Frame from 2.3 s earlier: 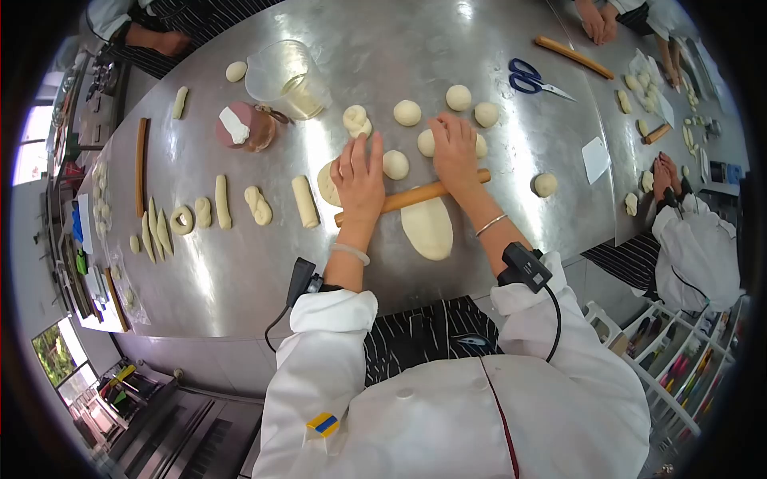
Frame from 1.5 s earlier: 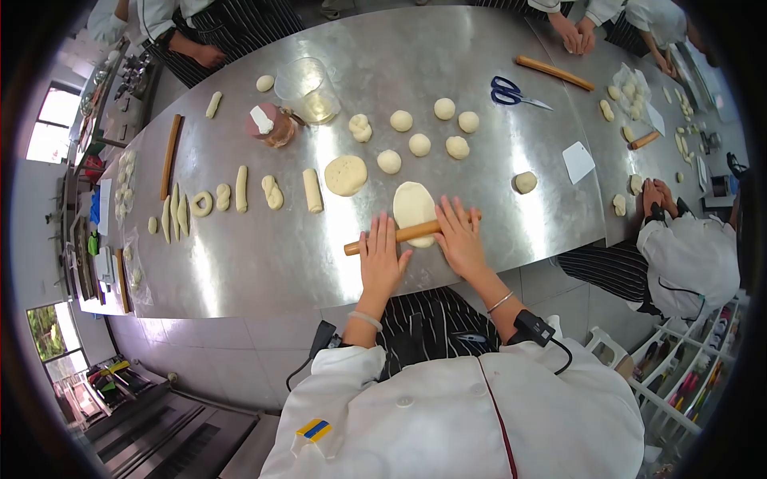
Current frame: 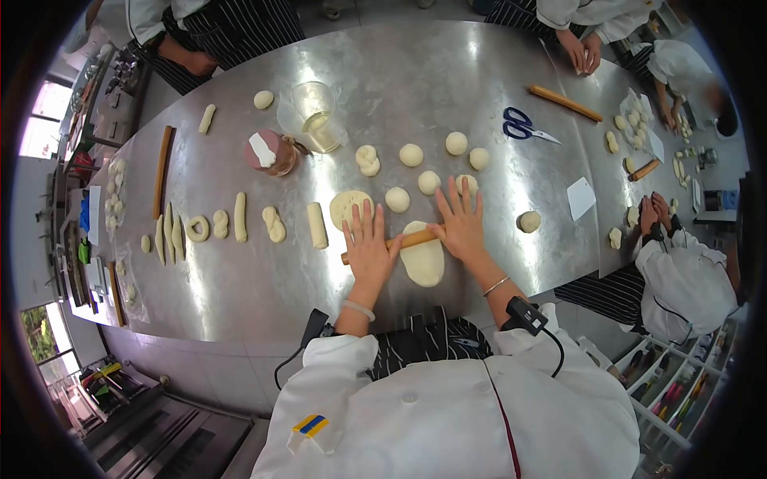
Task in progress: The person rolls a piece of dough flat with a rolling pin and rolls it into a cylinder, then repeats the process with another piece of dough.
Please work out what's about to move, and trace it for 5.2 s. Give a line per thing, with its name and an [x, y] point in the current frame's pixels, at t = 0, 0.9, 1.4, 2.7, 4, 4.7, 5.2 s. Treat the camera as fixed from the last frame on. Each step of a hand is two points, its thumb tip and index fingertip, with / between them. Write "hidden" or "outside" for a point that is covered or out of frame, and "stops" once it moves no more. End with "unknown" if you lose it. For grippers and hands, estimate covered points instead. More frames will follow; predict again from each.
wooden rolling pin: [410, 239] [405, 221] [410, 226] [516, 220] stops
piece of pale dough: [422, 254] [422, 252] [422, 252] [424, 253] [428, 268] [455, 298] [442, 245]
left hand: [399, 236]/[378, 205] [390, 221]/[381, 205] [391, 241]/[393, 222] [405, 238]/[402, 229] [415, 262]/[416, 245] [435, 302]/[442, 290] [426, 257]/[435, 246]
right hand: [427, 226]/[438, 189] [421, 197]/[427, 176] [438, 232]/[438, 223] [446, 240]/[445, 224] [434, 261]/[429, 253] [464, 291]/[461, 284] [465, 253]/[462, 249]

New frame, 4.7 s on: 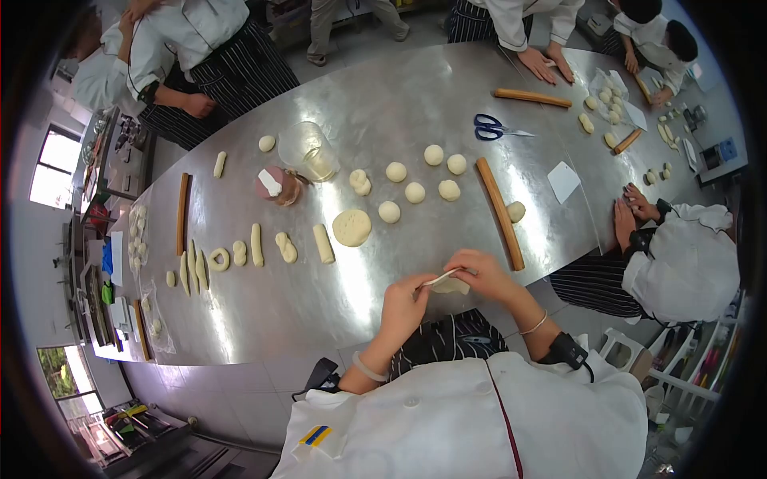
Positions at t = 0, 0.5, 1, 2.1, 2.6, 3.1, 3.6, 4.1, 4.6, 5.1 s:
piece of pale dough: [446, 283] [422, 233] [422, 274] stops
left hand: [427, 287]/[432, 275] [410, 246]/[416, 235] [422, 320]/[430, 308] [409, 256]/[411, 244] [402, 271]/[406, 256] [416, 278]/[420, 260] [425, 310]/[427, 293] [431, 298]/[428, 296] [424, 306]/[425, 293] [428, 326]/[428, 301]
right hand: [453, 275]/[449, 269] [443, 236]/[438, 233] [447, 306]/[438, 300] [422, 257]/[423, 246] [444, 250]/[443, 243] [442, 275]/[443, 261] [445, 291]/[446, 283] [438, 292]/[439, 290] [437, 284]/[437, 288] [437, 307]/[435, 296]

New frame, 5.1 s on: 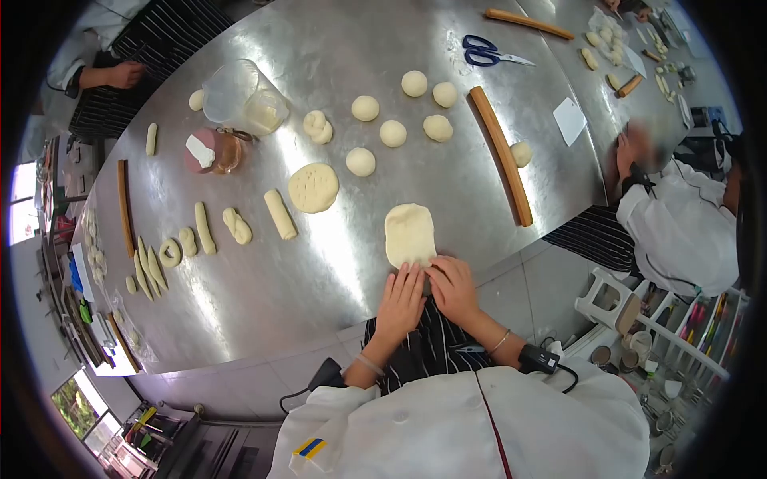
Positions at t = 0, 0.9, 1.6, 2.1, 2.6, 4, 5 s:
left hand: [423, 299]/[420, 271] [416, 305]/[416, 282] [411, 307]/[412, 281] [406, 306]/[406, 281] [407, 304]/[412, 283] [390, 231]/[385, 213] [403, 247]/[410, 229]
right hand: [433, 280]/[430, 268] [432, 293]/[426, 276] [436, 298]/[430, 280] [440, 296]/[434, 277] [443, 295]/[433, 282] [444, 237]/[443, 227] [423, 236]/[416, 223]

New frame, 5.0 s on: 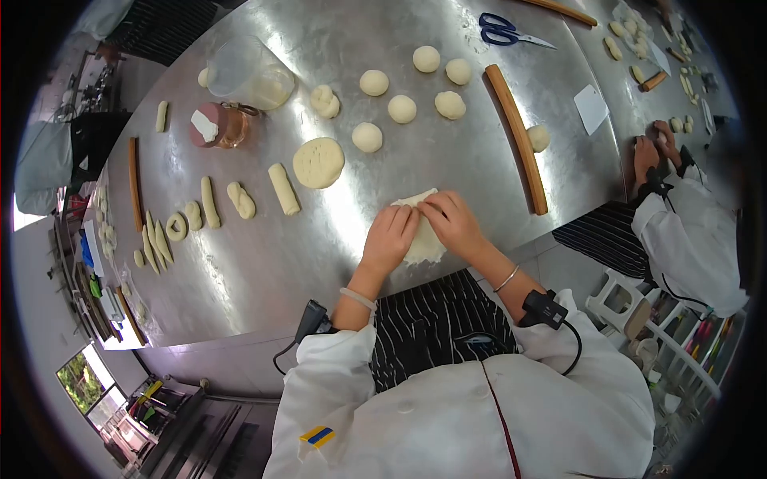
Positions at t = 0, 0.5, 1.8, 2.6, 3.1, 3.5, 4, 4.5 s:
left hand: [408, 227]/[416, 209] [405, 245]/[409, 222] [411, 239]/[418, 219] [400, 237]/[406, 212] [397, 235]/[406, 221] [407, 242]/[417, 227] [410, 274]/[414, 254] [403, 253]/[412, 237]
right hand: [429, 217]/[423, 203] [433, 241]/[430, 225] [434, 228]/[428, 216] [444, 214]/[432, 200] [446, 230]/[438, 217] [439, 237]/[432, 226] [438, 268]/[437, 251] [440, 245]/[434, 232]

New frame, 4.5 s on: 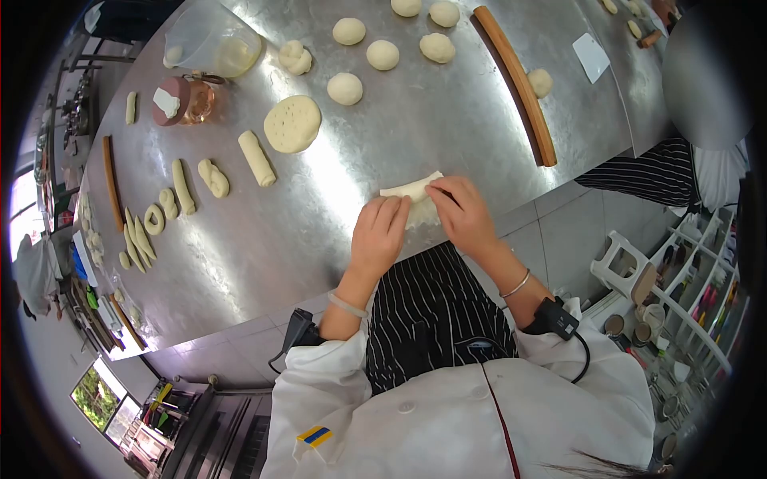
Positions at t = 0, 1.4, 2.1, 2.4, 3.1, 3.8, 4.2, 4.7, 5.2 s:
piece of pale dough: [415, 194] [412, 203] [417, 211] [418, 217] [422, 222] [402, 158] [408, 172] [405, 168] [403, 154]
left hand: [397, 218]/[406, 197] [409, 229]/[418, 209] [418, 248]/[423, 225] [419, 263]/[425, 239] [400, 233]/[400, 212] [379, 174]/[376, 153] [405, 223]/[384, 186] [415, 217]/[370, 176] [416, 182]/[379, 131]
right hand: [440, 204]/[431, 189] [439, 213]/[430, 200] [442, 235]/[433, 221] [454, 250]/[441, 234] [448, 218]/[444, 203] [432, 148]/[424, 127] [427, 221]/[434, 171] [425, 213]/[437, 164] [402, 174]/[409, 118]

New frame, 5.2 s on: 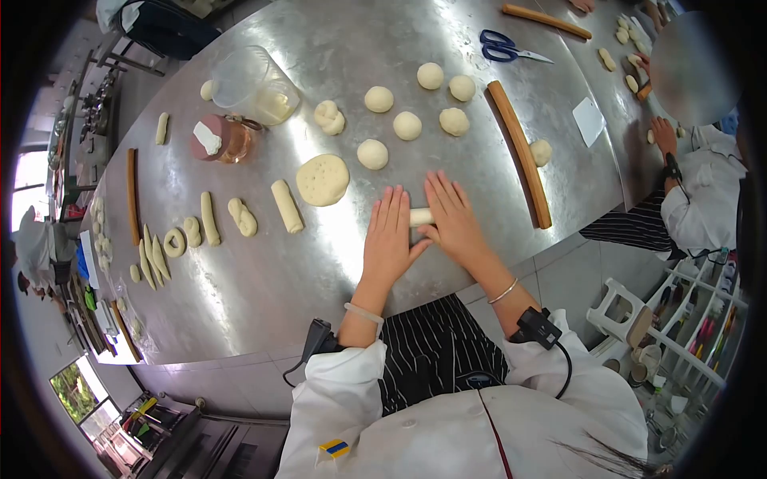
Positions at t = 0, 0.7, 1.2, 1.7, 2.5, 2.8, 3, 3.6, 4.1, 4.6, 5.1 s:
left hand: [428, 242]/[400, 196] [429, 248]/[388, 203] [422, 239]/[386, 193] [428, 255]/[400, 209] [407, 264]/[366, 225] [413, 259]/[372, 218] [423, 249]/[399, 204] [417, 257]/[376, 213] [406, 249]/[362, 202] [409, 266]/[379, 222] [390, 288]/[354, 250]
right hand: [417, 234]/[426, 186] [426, 241]/[445, 193] [425, 212]/[446, 165] [425, 244]/[437, 197] [463, 224]/[484, 184] [442, 239]/[460, 192] [431, 236]/[440, 191] [439, 252]/[458, 206] [443, 200]/[459, 159] [440, 258]/[455, 211] [468, 264]/[492, 223]

